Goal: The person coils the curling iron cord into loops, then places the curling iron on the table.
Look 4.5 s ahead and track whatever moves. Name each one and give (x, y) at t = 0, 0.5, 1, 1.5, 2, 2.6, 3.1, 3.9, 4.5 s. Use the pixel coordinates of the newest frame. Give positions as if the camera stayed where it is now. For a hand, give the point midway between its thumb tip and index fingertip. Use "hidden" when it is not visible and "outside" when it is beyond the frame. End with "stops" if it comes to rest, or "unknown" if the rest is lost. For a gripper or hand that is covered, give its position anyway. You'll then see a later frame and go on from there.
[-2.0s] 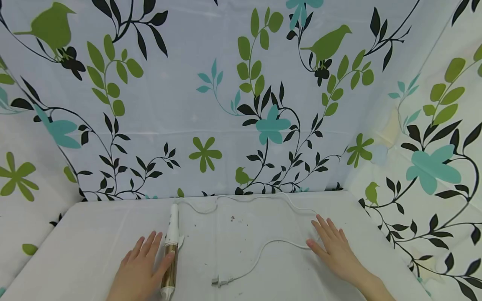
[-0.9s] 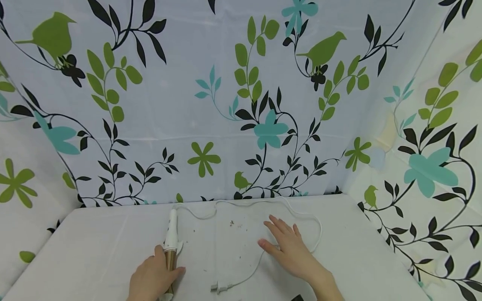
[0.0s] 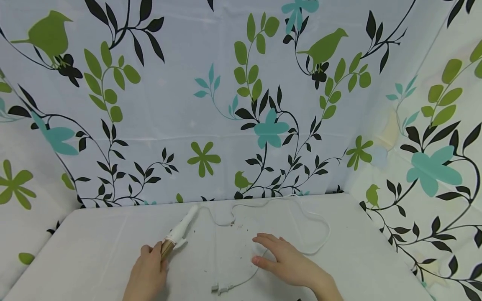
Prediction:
white and gold curling iron with cord: (174, 237) (189, 231) (206, 236) (213, 233) (212, 231) (206, 221) (209, 221) (213, 231) (217, 238)
left hand: (161, 251) (172, 242) (184, 240) (189, 235) (188, 232) (182, 229) (187, 229) (191, 235) (196, 240)
right hand: (249, 247) (250, 245) (252, 240) (254, 243) (248, 245) (245, 239) (248, 245) (251, 250) (261, 230)

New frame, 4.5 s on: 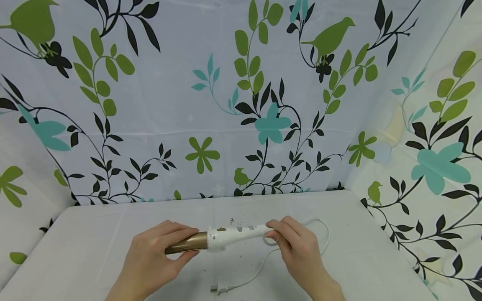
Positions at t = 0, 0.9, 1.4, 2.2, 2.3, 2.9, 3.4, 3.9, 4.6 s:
white and gold curling iron with cord: (217, 239) (218, 245) (216, 247) (210, 239) (209, 239) (208, 236) (207, 234) stops
left hand: (195, 241) (195, 247) (193, 249) (184, 243) (184, 242) (181, 240) (181, 239) unknown
right hand: (263, 230) (269, 217) (267, 218) (259, 228) (260, 229) (252, 237) (251, 239) (252, 239) (252, 246)

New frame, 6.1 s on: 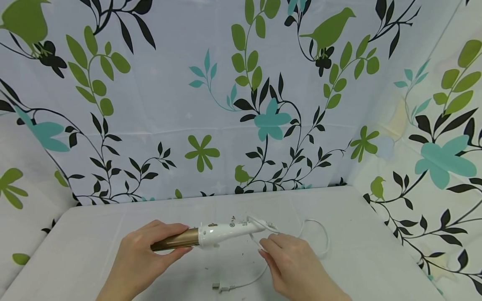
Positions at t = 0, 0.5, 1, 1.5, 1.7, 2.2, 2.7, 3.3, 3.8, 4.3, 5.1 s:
right hand: (257, 251) (258, 251) (257, 253) (261, 257) (258, 252) (258, 246) (259, 241) (256, 237) (252, 228) (257, 217) (258, 212)

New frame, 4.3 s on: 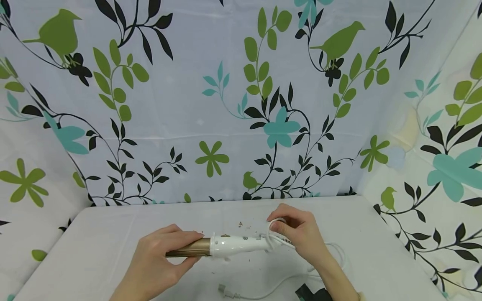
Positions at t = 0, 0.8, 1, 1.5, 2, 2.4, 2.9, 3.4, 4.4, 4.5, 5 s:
white and gold curling iron with cord: (220, 246) (222, 245) (222, 245) (223, 244) (220, 241) (217, 238) (217, 235) (217, 234) (214, 232) stops
left hand: (198, 248) (201, 248) (201, 247) (202, 247) (202, 243) (199, 241) (195, 241) (196, 240) (194, 236) (192, 236) (190, 235)
right hand: (266, 222) (266, 217) (268, 216) (269, 217) (259, 220) (256, 229) (255, 232) (255, 239) (245, 239) (242, 239) (243, 245)

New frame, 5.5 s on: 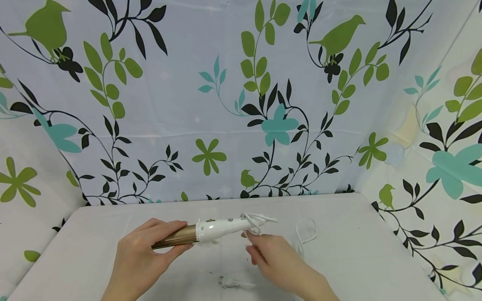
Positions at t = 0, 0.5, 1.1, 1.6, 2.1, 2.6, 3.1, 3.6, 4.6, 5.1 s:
white and gold curling iron with cord: (206, 231) (209, 231) (208, 231) (209, 229) (210, 229) (210, 230) (208, 231) (208, 234) (210, 240) (212, 250)
left hand: (185, 235) (187, 235) (187, 235) (188, 235) (191, 235) (187, 237) (183, 238) (181, 239) (183, 243) (187, 250)
right hand: (241, 244) (247, 248) (250, 245) (253, 247) (255, 239) (256, 239) (265, 228) (268, 226) (270, 229) (269, 230)

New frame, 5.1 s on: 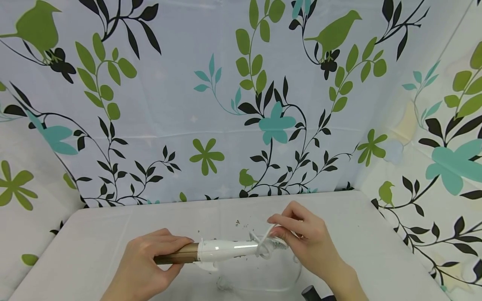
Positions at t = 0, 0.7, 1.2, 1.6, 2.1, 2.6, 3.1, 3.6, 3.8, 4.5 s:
white and gold curling iron with cord: (209, 251) (219, 254) (216, 244) (213, 241) (210, 237) (209, 237) (207, 234) (205, 232) (203, 231) (200, 229)
left hand: (183, 252) (199, 255) (196, 248) (192, 246) (188, 241) (188, 240) (185, 239) (182, 237) (180, 236) (178, 236)
right hand: (266, 230) (255, 230) (253, 229) (254, 225) (251, 234) (241, 238) (239, 242) (243, 239) (247, 242) (242, 254)

